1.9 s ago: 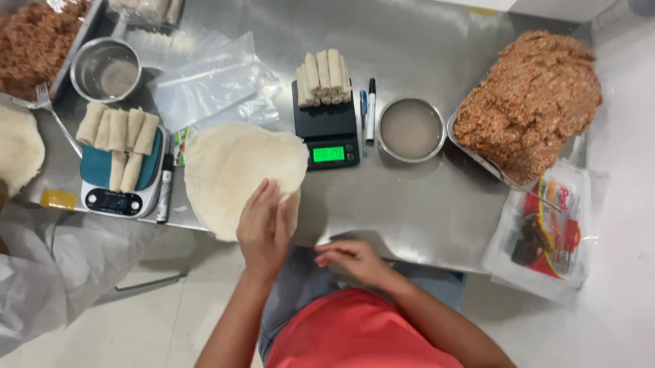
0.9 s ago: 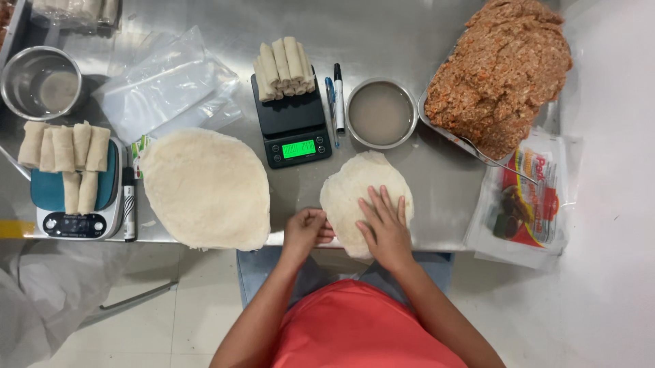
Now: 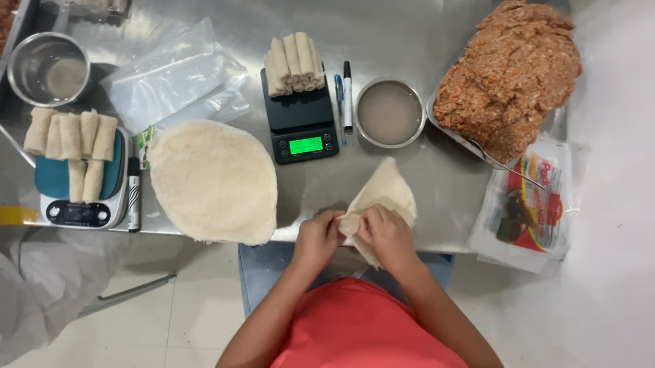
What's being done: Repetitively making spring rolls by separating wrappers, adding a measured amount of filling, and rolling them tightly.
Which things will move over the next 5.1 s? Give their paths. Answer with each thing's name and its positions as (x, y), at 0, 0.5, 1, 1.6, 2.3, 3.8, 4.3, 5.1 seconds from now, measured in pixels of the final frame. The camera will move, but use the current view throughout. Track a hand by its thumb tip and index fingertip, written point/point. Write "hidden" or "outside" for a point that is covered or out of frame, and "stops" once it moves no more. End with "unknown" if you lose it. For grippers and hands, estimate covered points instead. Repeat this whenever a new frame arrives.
thin spring roll wrapper: (381, 206) (382, 203) (379, 208) (373, 210) (375, 236) (381, 206) (366, 199) (376, 203)
metal fork: (504, 166) (504, 166) (504, 166) (504, 166) (504, 166) (504, 166) (504, 166) (514, 157)
left hand: (336, 220)/(343, 214) (343, 222)/(347, 213) (344, 230)/(355, 210) (351, 235)/(356, 207) (348, 227)/(359, 200) (335, 210)/(353, 199) (365, 233)/(362, 203) (374, 190)/(368, 158)
right hand: (364, 218)/(365, 219) (362, 216)/(357, 210) (365, 216)/(367, 214) (367, 220)/(370, 218) (391, 208)/(377, 198) (412, 202)/(402, 194) (390, 214)/(377, 197) (528, 162)/(526, 163)

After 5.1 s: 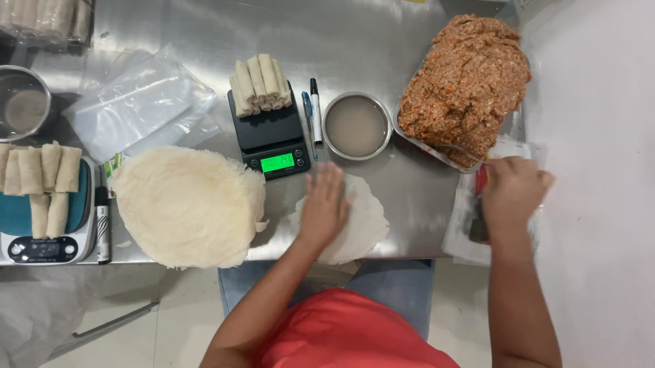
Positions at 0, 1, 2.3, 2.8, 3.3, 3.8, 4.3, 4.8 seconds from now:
thin spring roll wrapper: (350, 218) (350, 218) (350, 218) (350, 218) (344, 206) (341, 207) (341, 206) (352, 206)
metal fork: (477, 162) (468, 163) (473, 165) (479, 179) stops
left hand: (349, 201)/(340, 170) (334, 207)/(330, 183) (342, 253)/(346, 245) (341, 256)/(339, 254) (344, 237)/(343, 231) (332, 234)/(333, 224) (309, 237)/(314, 228) (341, 235)/(356, 228)
right hand: (491, 165)/(490, 166) (475, 173)/(468, 167) (480, 168)/(477, 168) (424, 231)/(421, 232) (354, 241)/(347, 229) (365, 229)/(361, 220) (344, 229)/(326, 225) (378, 231)/(376, 226)

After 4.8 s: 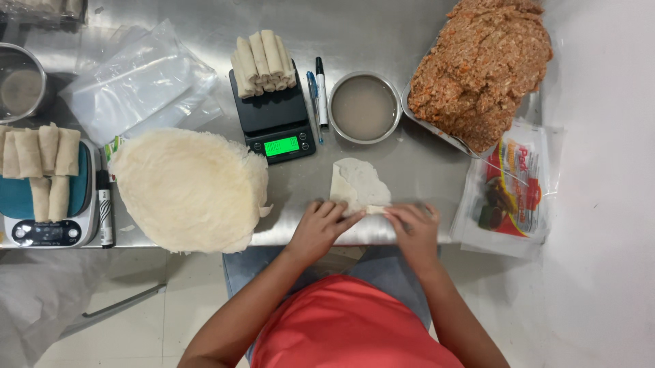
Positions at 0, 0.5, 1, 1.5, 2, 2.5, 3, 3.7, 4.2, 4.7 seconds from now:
thin spring roll wrapper: (359, 190) (347, 186) (348, 179) (347, 196) (345, 199) (350, 204) (346, 198) (344, 196) (345, 186) (347, 186)
left hand: (347, 220)/(362, 213) (331, 214)/(340, 206) (340, 208)/(343, 199) (340, 210)/(343, 207) (341, 216)/(347, 208) (340, 212)/(349, 207) (344, 209)/(346, 203) (335, 202)/(331, 200) (329, 190)/(337, 177) (336, 191)/(338, 187)
right hand: (385, 216)/(382, 211) (353, 214)/(345, 208) (354, 207)/(346, 196) (353, 204)/(354, 206) (407, 154)/(385, 129) (353, 195)/(330, 191) (384, 202)/(357, 191) (351, 201)/(348, 201) (358, 186)/(348, 181) (356, 190)/(350, 179)

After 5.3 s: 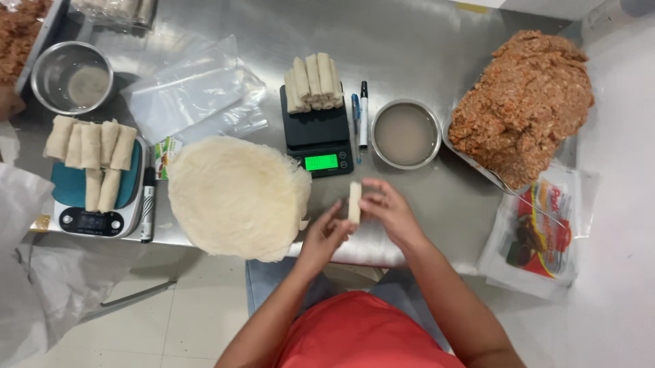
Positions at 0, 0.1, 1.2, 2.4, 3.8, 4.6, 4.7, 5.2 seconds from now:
thin spring roll wrapper: (354, 202) (339, 166) (294, 128) stops
thin ragged spring roll wrapper: (238, 198) (238, 198) (341, 205) (389, 211) (391, 214) (391, 212) (388, 214) (391, 222)
left hand: (348, 223)/(340, 205) (345, 224)/(331, 201) (322, 225)/(327, 217) (350, 230)/(350, 228) (368, 232)/(364, 227) (354, 227)/(359, 231) (357, 227)/(356, 226) (351, 230)/(360, 223)
right hand: (361, 203)/(364, 183) (343, 164)/(351, 141) (387, 204)/(392, 180) (354, 236)/(354, 234) (369, 230)/(365, 227) (374, 226)/(371, 222) (373, 226)/(371, 221) (377, 228)/(377, 225)

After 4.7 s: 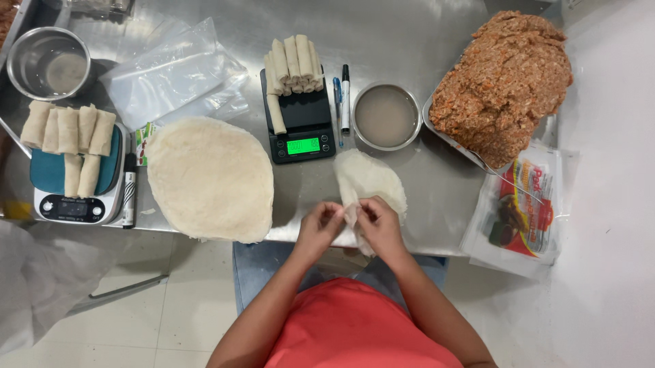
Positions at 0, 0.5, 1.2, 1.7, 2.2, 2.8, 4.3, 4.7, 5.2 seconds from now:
thin ragged spring roll wrapper: (369, 194) (372, 201) (361, 209) (399, 197) (374, 213) (371, 215) (362, 233) stops
left hand: (342, 211)/(341, 210) (336, 213)/(344, 207) (344, 218)/(347, 209) (365, 224)/(369, 201) (347, 234)/(338, 199) (356, 226)/(361, 212) (346, 214)/(353, 198) (359, 206)/(362, 200) (351, 213)/(355, 198)
right hand: (358, 209)/(356, 205) (362, 211)/(362, 208) (357, 219)/(365, 216) (406, 221)/(413, 207) (368, 244)/(370, 216) (367, 229)/(372, 209) (362, 217)/(351, 209) (360, 223)/(369, 198) (378, 218)/(368, 204)

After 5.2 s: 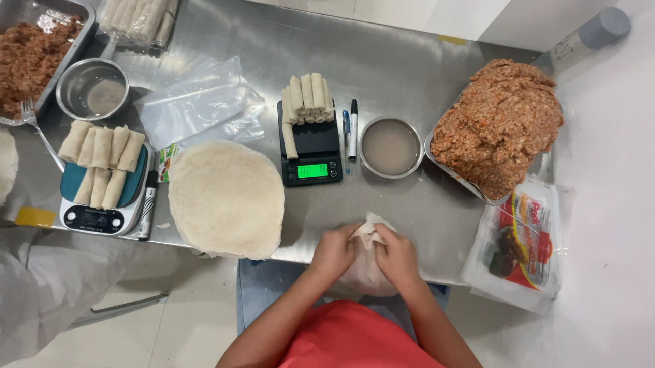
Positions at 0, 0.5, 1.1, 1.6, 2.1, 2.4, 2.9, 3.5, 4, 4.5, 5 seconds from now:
thin ragged spring roll wrapper: (367, 258) (366, 256) (366, 255) (368, 253) (371, 250) (437, 241) (380, 230) (364, 227) stops
thin spring roll wrapper: hidden hidden hidden hidden hidden (311, 219) (230, 197) stops
metal fork: (507, 213) (507, 213) (507, 213) (507, 213) (507, 213) (507, 213) (507, 213) (507, 213) (494, 203) (506, 191) (495, 200)
left hand: (356, 237)/(360, 223) (352, 234)/(361, 235) (370, 241)/(365, 231) (350, 230)/(355, 224) (355, 222)/(356, 222) (267, 218)/(266, 214) (311, 212)/(344, 222) (348, 245)/(341, 239) (385, 244)/(379, 225) (374, 243)/(381, 227) (357, 262)/(360, 279)
right hand: (382, 243)/(372, 229) (381, 227)/(378, 224) (374, 240)/(371, 226) (385, 229)/(381, 222) (376, 229)/(377, 229) (454, 234)/(453, 232) (407, 228)/(404, 217) (384, 241)/(382, 235) (496, 211)/(499, 204) (521, 205)/(512, 199) (499, 212)/(505, 209)

